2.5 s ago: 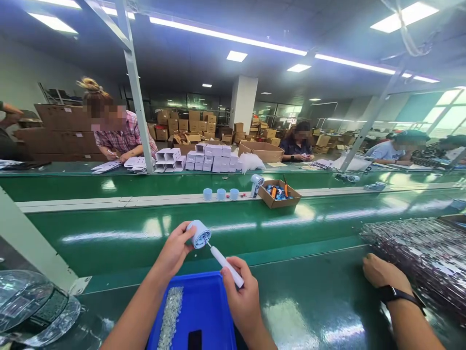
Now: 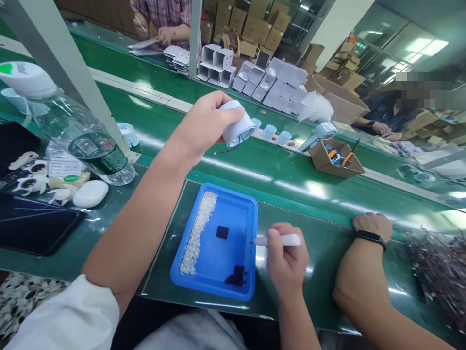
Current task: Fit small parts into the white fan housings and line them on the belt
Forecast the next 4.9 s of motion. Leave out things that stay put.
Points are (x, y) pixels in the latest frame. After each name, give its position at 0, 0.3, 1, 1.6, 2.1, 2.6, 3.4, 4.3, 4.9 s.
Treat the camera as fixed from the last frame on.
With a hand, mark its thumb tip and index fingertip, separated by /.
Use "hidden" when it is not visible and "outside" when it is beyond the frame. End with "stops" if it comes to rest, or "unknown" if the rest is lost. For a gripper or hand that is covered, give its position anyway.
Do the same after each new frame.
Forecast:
white pen-shaped tool: (280, 240) (279, 251) (264, 249) (256, 251) (272, 224) (314, 200) hidden (296, 216) (244, 246)
bluish-white round fan housing: (237, 123) (236, 133) (226, 142) (229, 143) hidden hidden hidden hidden (234, 156)
left hand: (244, 112)/(237, 113) (247, 115)/(241, 118) (249, 118)/(244, 121) (254, 124)/(246, 127) (261, 122)/(257, 130) (283, 126)/(263, 138) (299, 121)/(284, 173) (341, 159)/(304, 163) (235, 171)/(236, 160)
right hand: (268, 232)/(269, 241) (269, 239)/(272, 253) (255, 239)/(258, 252) (247, 243)/(250, 254) (267, 217)/(265, 218) (313, 200)/(324, 202) (282, 205)/(252, 224) (310, 197)/(280, 211) (248, 242)/(234, 248)

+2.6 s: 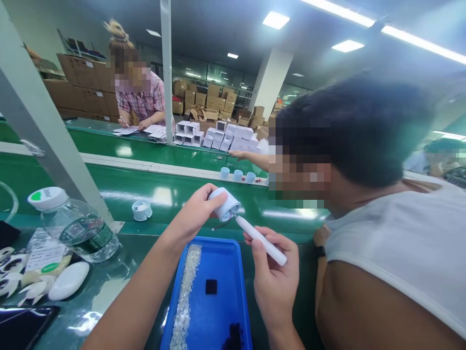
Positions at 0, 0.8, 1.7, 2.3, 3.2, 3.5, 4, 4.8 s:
white pen-shaped tool: (260, 239) hidden (257, 254) (233, 297) (229, 280) (220, 295) (228, 286) (224, 300)
bluish-white round fan housing: (226, 204) hidden hidden (204, 217) (196, 231) stops
bluish-white round fan housing: (141, 210) (141, 210) (141, 210) (141, 210) (141, 210) (141, 210) (184, 222) (190, 225)
left hand: (230, 192)/(222, 199) (225, 201)/(230, 228) (262, 210)/(249, 213) (216, 220)/(215, 210) (195, 198)/(195, 192) (194, 204)/(193, 197) (197, 212)/(194, 202) (201, 212)/(200, 203)
right hand: (259, 240)/(266, 239) (240, 248)/(228, 270) (260, 236)/(248, 253) (234, 291)/(226, 304) (226, 270)/(219, 278) (219, 290)/(215, 301) (227, 276)/(221, 282) (223, 303)/(223, 317)

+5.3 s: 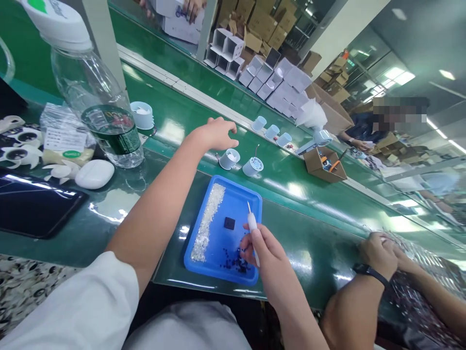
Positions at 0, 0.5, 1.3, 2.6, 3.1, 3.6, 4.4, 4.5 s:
white pen-shaped tool: (253, 233) (265, 234) (247, 197) (243, 197) (240, 178) (243, 190) (248, 212) (262, 208)
bluish-white round fan housing: (229, 158) (236, 161) (245, 111) (246, 102) (248, 98) (234, 76) (266, 88) (277, 83)
left hand: (235, 144)/(233, 135) (236, 167)/(236, 155) (236, 91)/(232, 105) (243, 87)/(239, 93) (245, 82)/(236, 95) (230, 60)/(220, 73) (256, 64)/(254, 78) (266, 68)/(256, 85)
right hand: (251, 223)/(240, 227) (266, 226)/(254, 221) (245, 194)/(242, 197) (241, 195)/(240, 196) (234, 178)/(233, 180) unknown

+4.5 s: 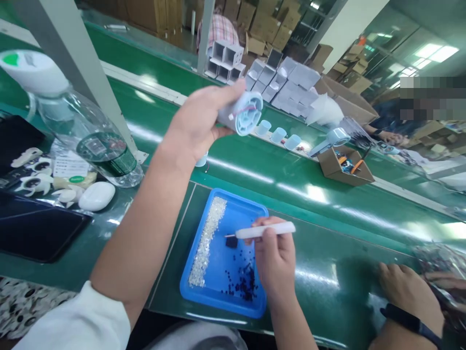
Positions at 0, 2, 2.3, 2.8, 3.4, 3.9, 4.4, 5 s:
white pen-shaped tool: (264, 230) hidden (270, 194) (246, 217) (276, 215) (263, 217) (320, 239) (346, 209)
bluish-white round fan housing: (242, 112) (425, 166) (261, 122) (234, 166) (286, 180) stops
bluish-white round fan housing: (202, 159) (202, 159) (202, 159) (202, 159) (234, 120) (233, 108) (274, 133) (332, 134)
left hand: (248, 83)/(240, 102) (371, 144)/(347, 166) (257, 139)/(236, 114) (230, 175)/(237, 171) (245, 102)/(233, 107) (242, 86)/(233, 92) (284, 116)/(272, 121) (310, 134)/(283, 139)
right hand: (269, 227)/(264, 225) (340, 211)/(281, 224) (272, 198)/(260, 191) (244, 216)/(239, 215) (274, 210)/(268, 214) (263, 213)/(259, 215) (310, 235)/(315, 224) (347, 207)/(350, 203)

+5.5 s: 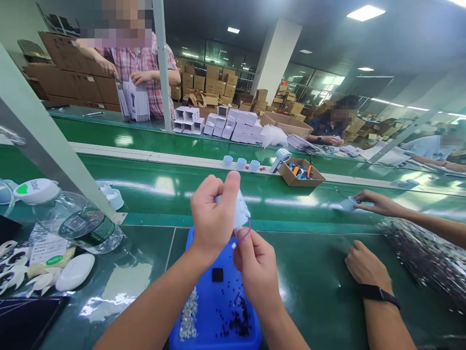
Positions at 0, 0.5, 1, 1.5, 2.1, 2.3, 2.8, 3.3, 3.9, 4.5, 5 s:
white pen-shaped tool: (246, 222) (232, 221) (227, 261) (222, 260) (225, 260) (222, 260) (246, 250) (244, 254) (221, 270) (257, 223) (266, 225)
bluish-white round fan housing: (237, 209) (223, 198) (187, 198) (240, 212) stops
bluish-white round fan housing: (111, 198) (111, 198) (111, 198) (111, 198) (114, 208) (138, 205) (146, 194) (158, 189) (169, 195) (232, 178) (235, 177)
left hand: (231, 173)/(218, 207) (236, 184)/(228, 190) (199, 204)/(195, 193) (156, 185)/(151, 181) (157, 201)/(141, 191) (156, 190)/(147, 188) (159, 157)/(161, 160) (162, 149)/(169, 158) (197, 163)/(200, 171) (231, 178)/(226, 187) (230, 177)/(226, 187)
right hand: (242, 230)/(231, 249) (236, 220)/(227, 227) (224, 260)/(225, 257) (220, 259)/(219, 255) (223, 258)/(223, 256) (219, 260)/(219, 258) (241, 246)/(243, 247) (240, 252)/(241, 251) (219, 271)/(217, 272) (255, 223)/(260, 219) (263, 225)/(269, 222)

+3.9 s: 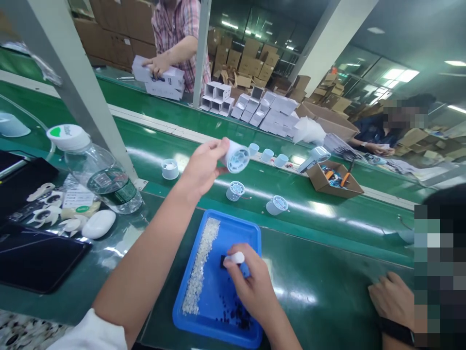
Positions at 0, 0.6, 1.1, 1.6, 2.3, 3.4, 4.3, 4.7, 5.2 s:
white pen-shaped tool: (234, 259) (291, 222) (303, 227) (273, 218) (259, 218) (231, 250) (246, 276) (248, 272) (243, 265)
bluish-white round fan housing: (235, 157) (285, 170) (285, 171) (288, 174) (244, 174) (251, 196) stops
bluish-white round fan housing: (170, 169) (170, 169) (170, 169) (170, 169) (170, 169) (200, 159) (222, 159) (229, 167) (243, 168)
left hand: (230, 139)/(231, 149) (267, 164)/(258, 173) (268, 163)/(259, 173) (273, 165)/(261, 179) (251, 180)/(237, 167) (210, 162)/(200, 151) (223, 136)/(221, 146) (237, 146)/(231, 152) (248, 153)/(243, 160)
right hand: (232, 259)/(229, 260) (289, 221)/(296, 219) (300, 227)/(308, 224) (274, 219)/(268, 223) (290, 205)/(287, 219) (229, 247)/(228, 249) (241, 276)/(239, 274) (244, 270)/(243, 270) (241, 262)/(239, 262)

